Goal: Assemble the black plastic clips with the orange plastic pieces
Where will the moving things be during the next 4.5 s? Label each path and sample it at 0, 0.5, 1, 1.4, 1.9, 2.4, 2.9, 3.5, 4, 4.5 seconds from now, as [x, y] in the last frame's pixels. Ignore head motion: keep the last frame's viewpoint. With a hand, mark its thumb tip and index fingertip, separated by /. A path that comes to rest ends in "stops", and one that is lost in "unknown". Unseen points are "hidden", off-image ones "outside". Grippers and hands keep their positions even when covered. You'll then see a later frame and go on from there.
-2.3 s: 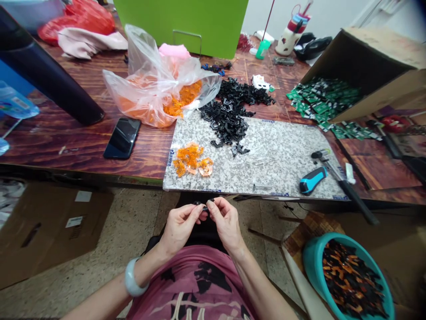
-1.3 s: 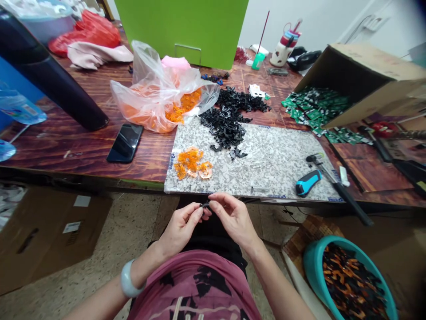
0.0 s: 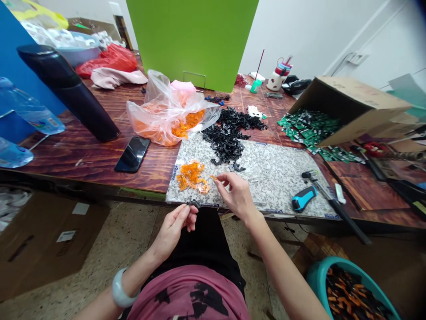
black plastic clip: [194, 204] [197, 206] [198, 205] [199, 206] [198, 208] [199, 212] [202, 217] [207, 220] [229, 231] hidden
orange plastic piece: [214, 179] [215, 194] [203, 205] [202, 206] [201, 208] [201, 214] [200, 219] [206, 222] [227, 232] hidden
left hand: [192, 207]/[198, 213] [196, 207]/[198, 217] [200, 211]/[203, 218] [201, 212]/[205, 221] [201, 215]/[203, 224] [198, 219]/[199, 232] [199, 224]/[200, 236] [201, 225]/[204, 233] [215, 235]/[219, 225] [203, 236]/[206, 232]
right hand: [216, 182]/[215, 183] [221, 189]/[217, 188] [211, 205]/[208, 204] [209, 208]/[205, 205] [208, 210]/[204, 207] [205, 216]/[203, 205] [205, 219]/[201, 219] [207, 228]/[206, 218] [236, 230]/[234, 230] [392, 301]/[384, 299]

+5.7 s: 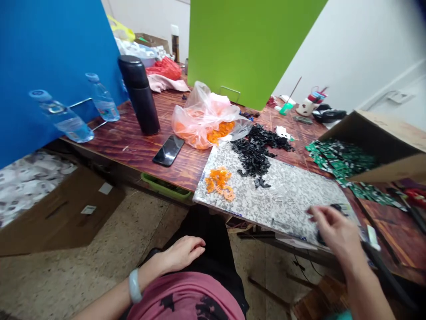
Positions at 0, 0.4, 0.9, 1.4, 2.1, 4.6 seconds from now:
black plastic clip: hidden hidden hidden hidden [263, 170] [236, 239]
left hand: [203, 250]/[207, 248] [200, 253]/[203, 251] [202, 252]/[206, 248] [208, 249]/[211, 246] [220, 221]/[224, 225] [238, 249]/[227, 248]
right hand: [309, 210]/[305, 212] [207, 214]/[203, 215] [216, 242]/[213, 245] [254, 172]/[250, 171] [264, 166]/[257, 174] [239, 247]/[235, 243]

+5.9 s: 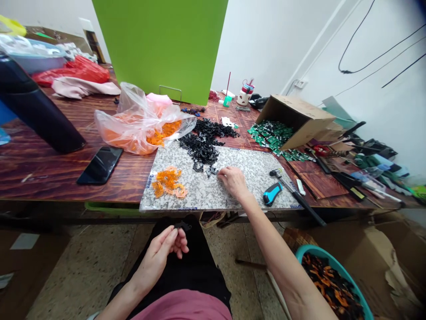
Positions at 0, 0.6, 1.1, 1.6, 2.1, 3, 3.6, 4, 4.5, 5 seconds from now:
black plastic clip: [182, 227] [182, 220] [183, 218] [186, 220] [190, 223] [194, 224] [194, 225] [190, 231] [188, 244] [188, 243]
left hand: [180, 228]/[186, 237] [180, 225]/[187, 228] [184, 227]/[192, 225] unknown
right hand: [220, 175]/[218, 178] [206, 198]/[206, 192] [190, 214]/[189, 215] [186, 230]/[191, 236] [199, 230]/[194, 223] [195, 235]/[193, 240] [194, 236]/[194, 236] [194, 236]/[195, 237] [192, 249]/[194, 247] [192, 248]/[196, 241]

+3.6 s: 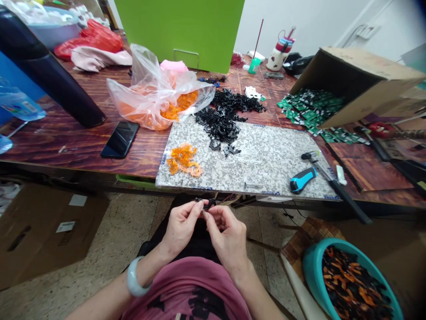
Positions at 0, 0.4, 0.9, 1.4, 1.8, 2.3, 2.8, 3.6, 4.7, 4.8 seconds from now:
black plastic clip: [207, 204] [203, 209] [201, 221] [201, 221] [203, 220] [197, 215] [197, 213] [198, 210] [198, 211] [197, 215]
left hand: [204, 205]/[210, 204] [203, 212]/[210, 216] [203, 225]/[203, 241] [201, 217]/[206, 222] [199, 217]/[205, 221] [195, 210]/[202, 219] [197, 216]/[198, 229] [199, 213]/[197, 224] [197, 215]/[201, 228] [196, 218]/[199, 232]
right hand: [207, 215]/[207, 215] [207, 215]/[208, 216] [204, 227]/[207, 225] [205, 226]/[209, 220] [205, 226]/[205, 216] [203, 221]/[202, 217] [200, 220]/[201, 214] [199, 217]/[201, 214] [204, 211]/[200, 211] [202, 214]/[198, 217]

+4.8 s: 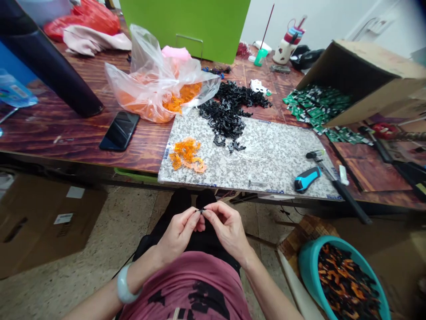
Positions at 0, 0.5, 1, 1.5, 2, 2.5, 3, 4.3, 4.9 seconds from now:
black plastic clip: [201, 212] [192, 196] [181, 195] [189, 193] [195, 195] [196, 196] [197, 197] [200, 206] [201, 209]
orange plastic piece: hidden hidden [200, 160] [198, 194] [198, 196] [199, 197] [199, 198] [199, 209] [202, 212]
left hand: [200, 215]/[203, 229] [187, 196]/[190, 209] [183, 198]/[188, 204] [183, 192]/[191, 203] [198, 202]/[199, 212] [198, 202]/[199, 215] [198, 204]/[199, 216] [198, 214]/[199, 224] [200, 216]/[199, 229]
right hand: [206, 211]/[202, 214] [203, 168]/[203, 170] [204, 155]/[208, 158] [205, 191]/[203, 190] [207, 198]/[201, 194] [208, 199]/[202, 195] [207, 202]/[203, 198] [205, 209]/[201, 209] [208, 212]/[204, 214]

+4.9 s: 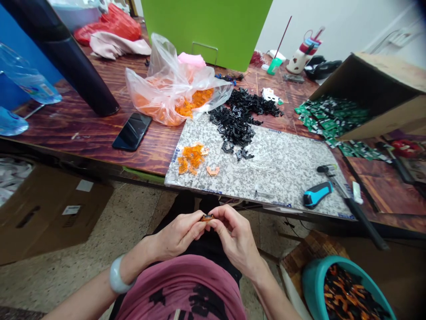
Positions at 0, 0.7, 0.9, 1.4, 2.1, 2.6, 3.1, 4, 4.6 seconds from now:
black plastic clip: [206, 216] [208, 215] [207, 215] [206, 206] [192, 191] [193, 188] [193, 189] [194, 195] [196, 210]
orange plastic piece: [206, 220] [209, 218] [208, 218] [207, 208] [195, 191] [196, 190] [196, 191] [197, 196] [200, 211]
small black-handled mallet: [348, 201] [348, 201] [348, 201] [348, 201] [352, 189] [231, 205] [239, 209] [285, 194] [359, 206]
left hand: [204, 224]/[202, 236] [203, 224]/[206, 227] [202, 222]/[206, 225] [200, 211]/[203, 219] [192, 193]/[191, 203] [191, 191]/[191, 201] [191, 192]/[190, 202] [193, 199]/[193, 206] [191, 216]/[199, 213]
right hand: [213, 220]/[208, 222] [217, 217]/[214, 213] [215, 219]/[213, 213] [225, 210]/[225, 199] [346, 181]/[343, 185] [225, 205]/[220, 204] [232, 208]/[223, 202] [279, 191]/[276, 185] [348, 194]/[350, 194]

